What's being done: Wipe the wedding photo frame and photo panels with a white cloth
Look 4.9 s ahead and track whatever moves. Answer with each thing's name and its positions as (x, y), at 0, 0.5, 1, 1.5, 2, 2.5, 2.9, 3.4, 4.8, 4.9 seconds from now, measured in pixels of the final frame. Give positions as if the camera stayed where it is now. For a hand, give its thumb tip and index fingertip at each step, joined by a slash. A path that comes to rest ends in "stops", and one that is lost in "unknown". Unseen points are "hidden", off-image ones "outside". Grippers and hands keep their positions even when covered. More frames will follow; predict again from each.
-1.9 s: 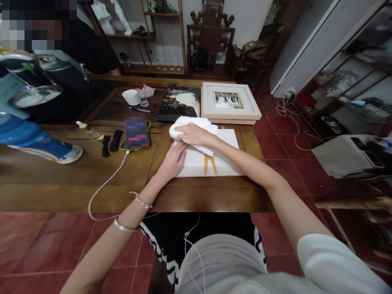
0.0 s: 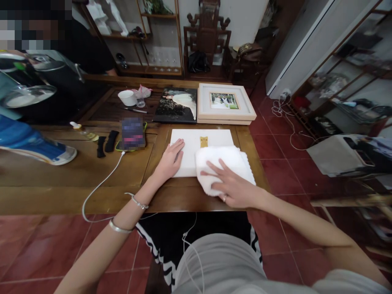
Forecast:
white cloth: (223, 167) (217, 135) (215, 169) (211, 137) (210, 171) (211, 139) (196, 161) (209, 141) (240, 174) (237, 164)
left hand: (183, 152)/(187, 144) (183, 151)/(187, 144) (183, 152)/(188, 144) (183, 152)/(188, 144) (182, 152)/(187, 144) (183, 151)/(187, 143) (171, 142)/(177, 132) (184, 152)/(189, 145) stops
right hand: (221, 192)/(213, 194) (210, 144)/(204, 146) (209, 195)/(201, 194) (200, 146)/(193, 143) (204, 197)/(197, 197) (200, 146)/(194, 146) (190, 186)/(182, 185) (199, 145)/(194, 146) (245, 192)/(235, 196) (239, 177)/(235, 182)

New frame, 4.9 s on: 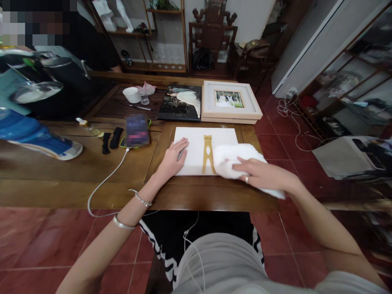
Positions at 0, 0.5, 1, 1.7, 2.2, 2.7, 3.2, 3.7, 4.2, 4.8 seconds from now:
white cloth: (241, 164) (232, 139) (238, 161) (221, 162) (219, 139) (214, 165) (214, 137) (214, 172) (215, 138) (210, 166)
right hand: (244, 177)/(239, 182) (230, 151)/(224, 153) (240, 173)/(235, 176) (215, 183)/(205, 180) (214, 149)/(207, 149) (210, 187)/(201, 185) (207, 147)/(199, 146) (205, 197)/(197, 193) (202, 149)/(195, 145) (205, 183)/(199, 186)

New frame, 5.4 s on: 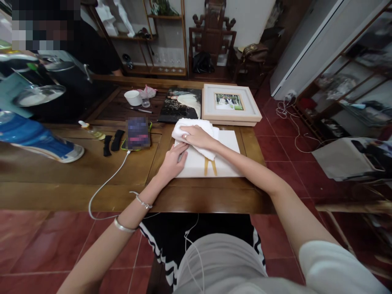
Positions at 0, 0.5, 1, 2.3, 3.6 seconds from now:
white cloth: (196, 134) (234, 140) (237, 158) (218, 139) (213, 169)
right hand: (185, 135)/(183, 138) (230, 148)/(227, 151) (238, 169)/(234, 172) (209, 147)/(205, 148) (206, 189)/(200, 188)

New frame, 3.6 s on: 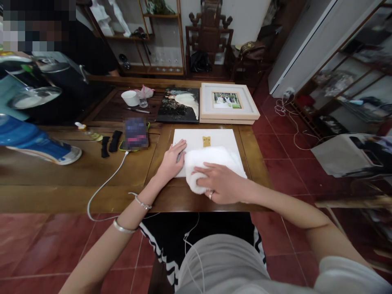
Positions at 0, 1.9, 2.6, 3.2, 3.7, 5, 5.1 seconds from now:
white cloth: (212, 168) hidden (234, 146) (234, 168) (221, 140) (213, 167) (214, 165)

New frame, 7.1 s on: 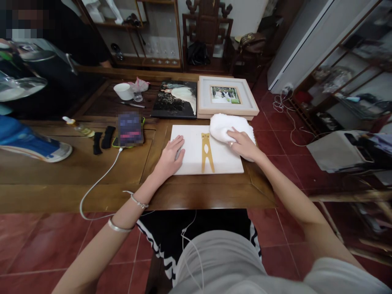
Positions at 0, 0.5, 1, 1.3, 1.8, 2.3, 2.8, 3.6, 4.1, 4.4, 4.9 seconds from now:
white cloth: (232, 132) (239, 158) (231, 136) (239, 165) (222, 136) (221, 167) (215, 135) (213, 133) (213, 164) (213, 138) (208, 165)
left hand: (184, 150)/(188, 141) (184, 150)/(187, 141) (184, 150)/(187, 141) (184, 150)/(187, 141) (184, 150)/(187, 141) (184, 150)/(187, 141) (185, 150)/(187, 141) (184, 150)/(187, 141) (182, 150)/(188, 141) (182, 146)/(186, 138) (180, 143)/(182, 133)
right hand: (231, 142)/(226, 145) (244, 170)/(236, 173) (233, 148)/(231, 150) (250, 183)/(245, 188) (215, 145)/(209, 144) (224, 190)/(211, 191) (209, 148)/(198, 143) (205, 143)/(195, 139) (210, 183)/(197, 182) (200, 150)/(192, 142) (203, 187)/(192, 186)

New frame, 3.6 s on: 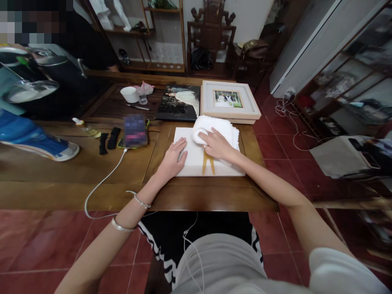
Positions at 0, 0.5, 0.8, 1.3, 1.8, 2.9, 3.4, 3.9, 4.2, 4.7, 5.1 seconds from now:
white cloth: (216, 136) (215, 167) (216, 141) (210, 167) (197, 131) (245, 175) (228, 137) (219, 160) (215, 135) (211, 159) (201, 146)
left hand: (187, 152)/(190, 143) (185, 152)/(190, 143) (185, 148)/(188, 141) (183, 146)/(185, 136) (186, 151)/(190, 143) (186, 151)/(189, 143) (186, 151)/(189, 143) (186, 151)/(189, 142) (186, 151)/(189, 142) (185, 152)/(190, 142) (180, 147)/(183, 131)
right hand: (207, 146)/(198, 141) (212, 186)/(199, 184) (202, 153)/(195, 145) (205, 189)/(194, 188) (187, 137)/(183, 138) (255, 195)/(246, 199) (222, 146)/(217, 147) (225, 174)/(219, 178) (209, 145)/(202, 144) (214, 175)/(202, 176) (195, 163)/(184, 158)

